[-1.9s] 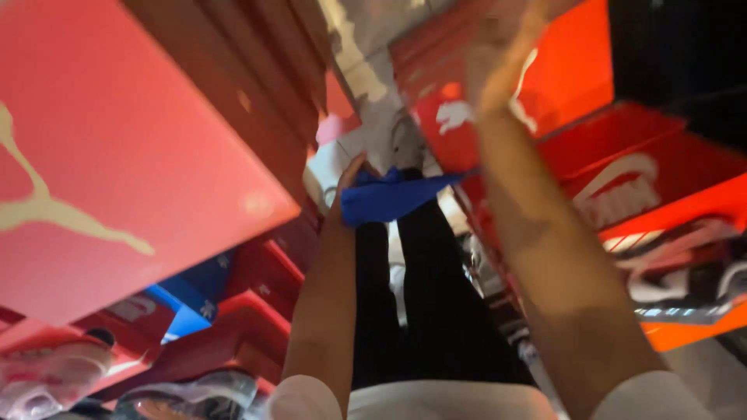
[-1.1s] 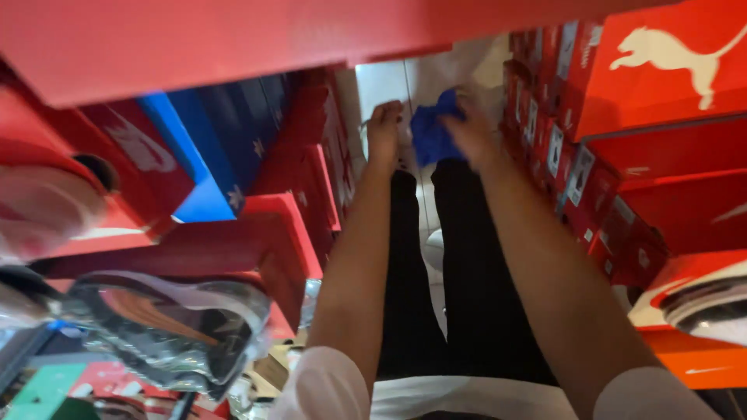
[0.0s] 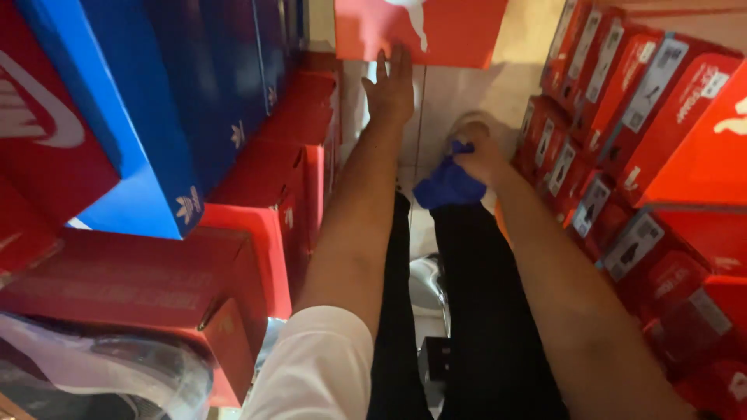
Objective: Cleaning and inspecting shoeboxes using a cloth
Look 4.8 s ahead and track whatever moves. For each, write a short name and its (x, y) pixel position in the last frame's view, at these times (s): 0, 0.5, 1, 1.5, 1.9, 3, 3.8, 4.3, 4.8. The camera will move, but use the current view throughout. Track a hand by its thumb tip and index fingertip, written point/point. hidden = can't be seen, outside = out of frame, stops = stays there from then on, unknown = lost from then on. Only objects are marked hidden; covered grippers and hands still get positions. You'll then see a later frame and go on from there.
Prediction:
blue cloth: (449, 184) (455, 161) (455, 174) (467, 163) (471, 141) (650, 395) hidden hidden hidden
red Puma shoebox with white logo: (418, 26) (414, 69) (421, 72) (420, 76) (429, 77) hidden hidden hidden hidden
left hand: (400, 93)/(402, 51) (412, 125)/(410, 116) (390, 138)/(366, 111) (394, 144)/(374, 111) (386, 113)/(373, 108) (361, 310)/(163, 72) unknown
right hand: (458, 155)/(454, 134) (465, 129)/(482, 103) (457, 145)/(467, 114) (463, 135)/(487, 89) (477, 123)/(503, 98) outside/(703, 302) unknown

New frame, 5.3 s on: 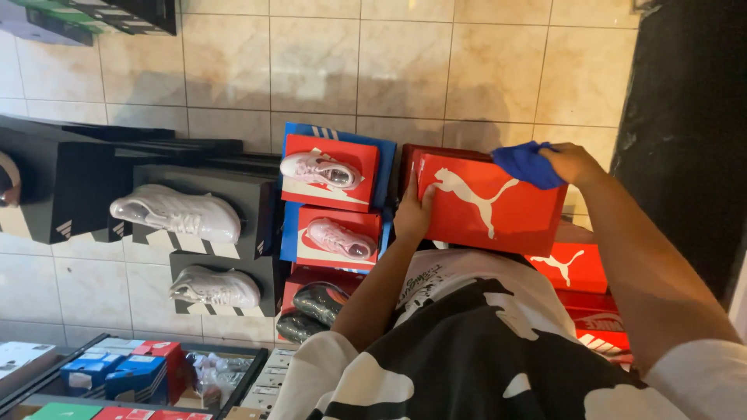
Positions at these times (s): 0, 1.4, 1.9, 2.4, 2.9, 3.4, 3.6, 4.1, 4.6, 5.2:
blue cloth: (528, 163) (461, 195) (547, 199) (560, 249) (455, 219) (412, 176) (416, 202) (491, 243) (508, 245) (498, 264)
red Puma shoebox with white logo: (488, 204) (496, 201) (492, 201) (504, 197) (494, 217) (484, 205) (482, 200) (470, 199) (473, 195) (481, 198)
left hand: (431, 186)/(414, 172) (424, 181)/(418, 171) (434, 183)/(421, 172) (440, 184)/(425, 168) (451, 227)/(445, 209) (407, 157)/(400, 152) (410, 204)/(395, 198) (476, 238)/(464, 230) (491, 231)/(485, 230) (496, 256)/(487, 238)
right hand: (533, 150)/(537, 149) (453, 217)/(453, 197) (562, 203)/(568, 194) (573, 249)/(577, 237) (491, 216)/(485, 180) (503, 212)/(500, 161) (504, 208)/(501, 158) (498, 206)/(498, 157) (499, 203)/(502, 153) (505, 198)/(503, 152)

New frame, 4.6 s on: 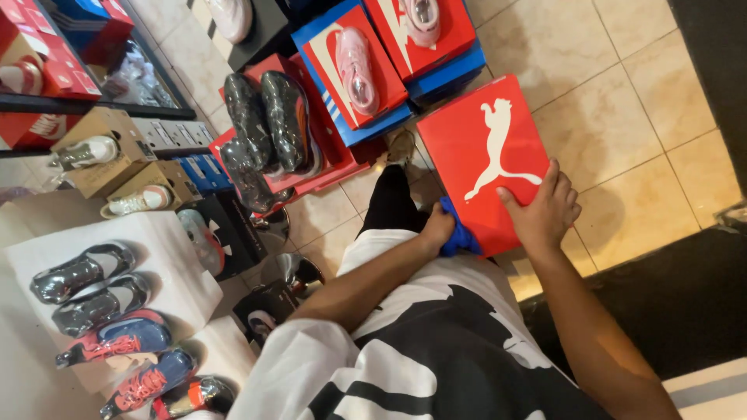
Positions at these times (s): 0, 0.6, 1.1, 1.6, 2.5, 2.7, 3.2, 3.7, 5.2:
blue cloth: (458, 233) (435, 232) (625, 169) (606, 139) (640, 195) (628, 214) (417, 63) (428, 167) (455, 319)
red Puma shoebox with white logo: (490, 163) (490, 173) (561, 188) (550, 199) (554, 190) (544, 187) (500, 216) (509, 216) (499, 334)
left hand: (461, 210)/(457, 207) (442, 224)/(453, 208) (596, 174)/(645, 145) (593, 165)/(623, 170) (631, 212)/(648, 221) (610, 228)/(639, 234) (439, 47)/(458, 42) (471, 169)/(463, 147) (479, 311)/(466, 295)
right hand: (497, 193)/(555, 160) (507, 194)/(555, 163) (631, 271)/(637, 242) (582, 260)/(596, 255) (579, 258)/(591, 255) (575, 255)/(586, 253) (542, 293)/(562, 280) (541, 266)/(555, 267) (528, 362)/(545, 370)

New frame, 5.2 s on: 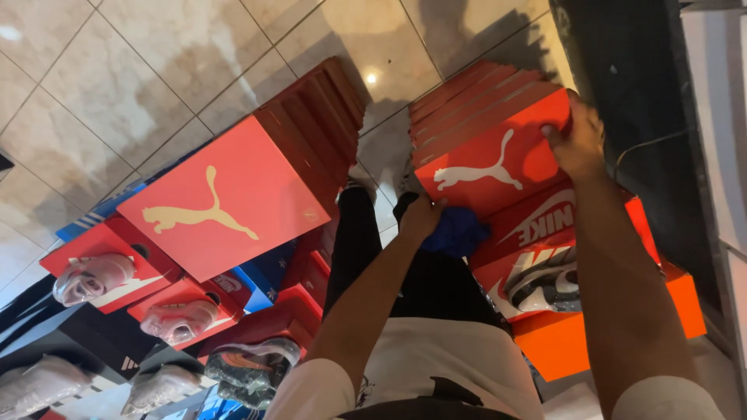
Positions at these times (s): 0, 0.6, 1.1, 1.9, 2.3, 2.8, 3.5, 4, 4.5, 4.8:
blue cloth: (455, 231) (458, 232) (443, 230) (422, 263) (273, 267) (210, 242) (173, 227) (177, 213) (243, 216) (265, 229)
red Puma shoebox with white logo: (496, 161) (506, 166) (502, 166) (507, 182) stops
left hand: (445, 199)/(431, 202) (450, 204)/(442, 185) (439, 210)/(440, 183) (424, 250)/(416, 217) (242, 353)/(246, 302) (173, 256)/(149, 240) (198, 251)/(162, 234) (185, 251)/(161, 238) stops
right hand: (545, 127)/(571, 93) (594, 87)/(583, 104) (576, 96)/(570, 106) (587, 114)/(594, 96) (310, 335)/(301, 287) (236, 269)/(190, 243) (124, 214)/(152, 202) (190, 224)/(153, 201) (240, 212)/(204, 183) (278, 266)/(252, 238)

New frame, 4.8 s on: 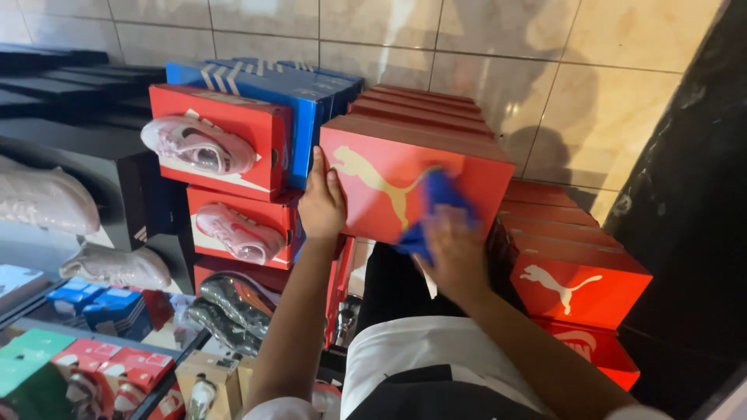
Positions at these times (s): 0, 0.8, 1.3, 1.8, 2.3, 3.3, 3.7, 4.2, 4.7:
blue cloth: (438, 213) (508, 299) (325, 206) (330, 233) (445, 272) (467, 66) (410, 36) (541, 73) (532, 93)
red Puma shoebox with gold logo: (411, 189) (411, 189) (411, 189) (411, 189) (411, 189) (433, 142) (439, 141) (447, 140) (418, 149)
left hand: (332, 173)/(318, 147) (349, 241)/(346, 205) (321, 200)/(303, 170) (312, 228)/(317, 213) (423, 254)/(424, 237) (514, 101)/(509, 68) (431, 79)/(431, 30) (539, 103)/(548, 89) (541, 115)/(550, 113)
right hand: (416, 250)/(424, 215) (494, 294)/(500, 281) (404, 222)/(432, 182) (411, 215)/(439, 177) (408, 218)/(438, 178) (510, 159)/(570, 100) (517, 156)/(560, 112) (525, 159)/(573, 117) (504, 164)/(543, 121)

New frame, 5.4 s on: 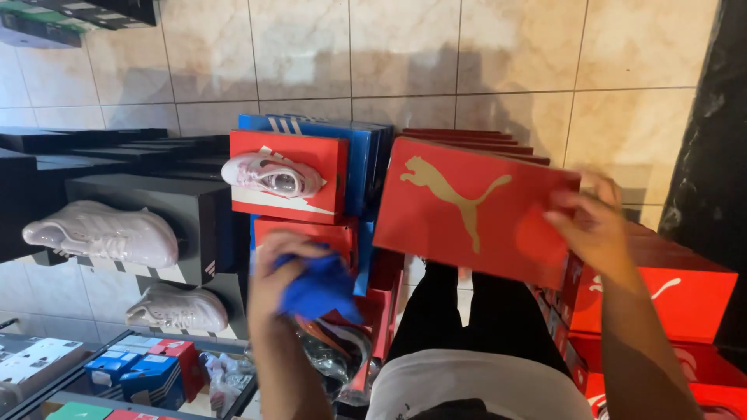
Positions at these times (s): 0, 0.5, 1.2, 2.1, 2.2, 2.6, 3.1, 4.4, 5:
blue cloth: (317, 287) (389, 258) (609, 169) (528, 223) (524, 222) (526, 220) (610, 178) (522, 158) (524, 147)
red Puma shoebox with gold logo: (476, 212) (505, 205) (713, 134) (572, 196) (564, 196) (564, 194) (613, 174) stops
left hand: (305, 261)/(304, 240) (418, 222)/(412, 218) (640, 131)/(622, 146) (525, 198)/(512, 205) (521, 200)/(507, 207) (523, 201)/(505, 203) (589, 162)/(580, 173) (417, 190)/(401, 188) (412, 189)/(396, 188)
right hand: (556, 218)/(573, 206) (570, 207)/(576, 197) outside (609, 198)/(623, 185) (603, 200)/(618, 188) (608, 199)/(621, 187) (620, 185)/(624, 177) (473, 175)/(490, 153) (511, 149)/(522, 141)

